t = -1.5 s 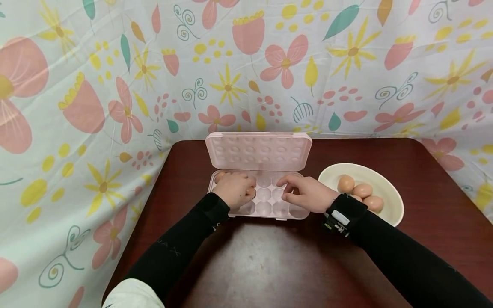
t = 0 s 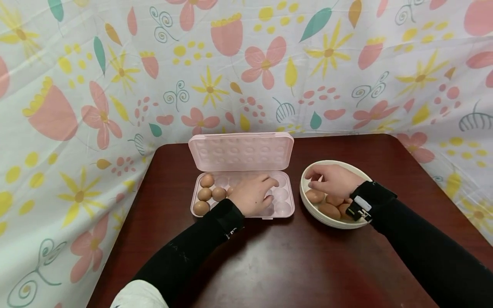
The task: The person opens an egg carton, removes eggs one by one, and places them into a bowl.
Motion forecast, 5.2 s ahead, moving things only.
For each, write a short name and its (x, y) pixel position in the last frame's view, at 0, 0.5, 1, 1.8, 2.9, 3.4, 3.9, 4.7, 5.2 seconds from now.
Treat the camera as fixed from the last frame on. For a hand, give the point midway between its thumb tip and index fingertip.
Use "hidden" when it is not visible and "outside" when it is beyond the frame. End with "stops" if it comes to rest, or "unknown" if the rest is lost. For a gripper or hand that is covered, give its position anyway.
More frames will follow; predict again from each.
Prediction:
brown egg: (314, 196) (314, 195) (312, 194) (282, 179) (239, 177) (223, 175) hidden hidden (220, 180)
left hand: (282, 191) (284, 193) (284, 193) (285, 179) (249, 176) (234, 173) (233, 176) (263, 173) (297, 178)
right hand: (315, 183) (319, 193) (319, 194) (286, 171) (259, 175) (261, 182) (263, 186) (284, 177) (320, 172)

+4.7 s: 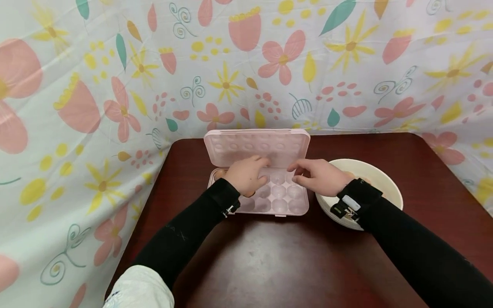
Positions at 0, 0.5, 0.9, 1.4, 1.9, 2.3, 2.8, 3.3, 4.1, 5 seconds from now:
brown egg: (345, 180) (345, 180) (345, 180) (342, 181) (340, 175) (318, 172) (296, 175) (274, 175) (250, 174) (250, 176)
left hand: (277, 170) (313, 177) (315, 182) (310, 183) (307, 180) (308, 178) (302, 175) (282, 176) (257, 174) (260, 171)
right hand: (299, 175) (337, 172) (349, 179) (352, 181) (346, 178) (326, 174) (306, 178) (285, 176) (287, 177) (290, 177)

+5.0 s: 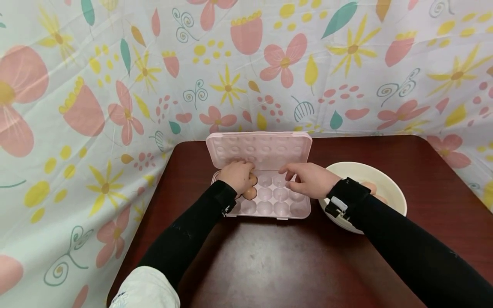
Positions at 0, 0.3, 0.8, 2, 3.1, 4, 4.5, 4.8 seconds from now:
brown egg: (351, 199) (351, 199) (351, 199) (351, 199) (348, 198) (334, 182) (311, 179) (301, 182)
left hand: (262, 173) (275, 171) (297, 181) (319, 189) (313, 189) (310, 185) stops
right hand: (292, 179) (295, 176) (328, 174) (358, 195) (356, 198) (337, 178) (315, 171) (306, 171)

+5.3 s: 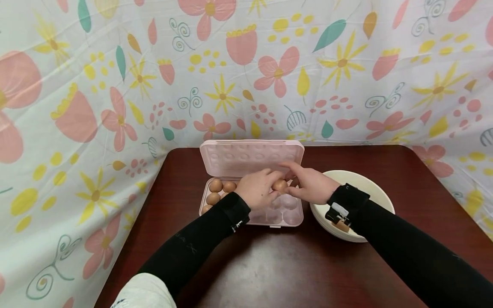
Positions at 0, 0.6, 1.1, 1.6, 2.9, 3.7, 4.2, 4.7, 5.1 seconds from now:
brown egg: (280, 186) (260, 180) (260, 187) stops
brown egg: hidden hidden hidden hidden (353, 198) (348, 196) (333, 190) (310, 188) (294, 188)
left hand: (289, 185) (269, 180) (269, 188) (272, 181) (307, 195) (304, 193) (304, 190) (308, 186) (302, 188)
right hand: (290, 178) (296, 178) (303, 180) (306, 180) (355, 195) (354, 199) (336, 185) (314, 182) (298, 182)

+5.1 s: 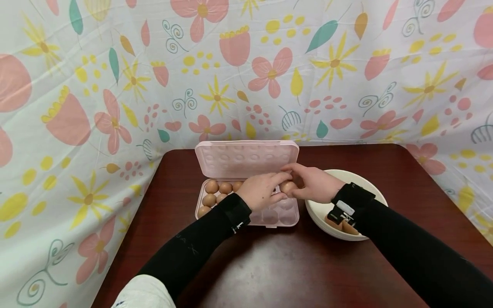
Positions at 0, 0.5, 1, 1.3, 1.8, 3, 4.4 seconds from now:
brown egg: (288, 187) (270, 183) (266, 184) (269, 186) (270, 188) hidden hidden
brown egg: hidden hidden hidden hidden hidden (359, 208) (315, 187)
left hand: (297, 188) (281, 184) (275, 182) (277, 185) (278, 185) (306, 195) (304, 186)
right hand: (292, 182) (275, 181) (281, 180) (287, 180) (291, 181) (356, 203) (317, 183)

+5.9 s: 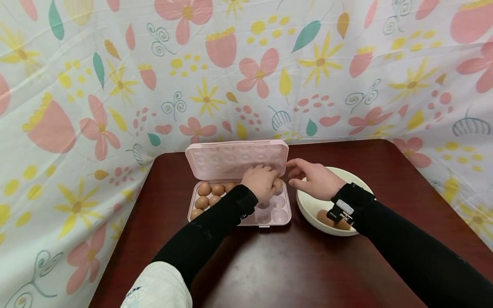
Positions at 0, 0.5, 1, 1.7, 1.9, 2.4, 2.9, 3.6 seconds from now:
brown egg: (325, 217) (325, 217) (325, 217) (325, 217) (322, 215) (325, 216) (324, 212) (275, 183)
left hand: (282, 182) (284, 184) (288, 185) (304, 199) (303, 199) (300, 199) (294, 198) (280, 181)
right hand: (295, 174) (300, 177) (308, 185) (325, 213) (325, 216) (323, 212) (326, 209) (277, 175)

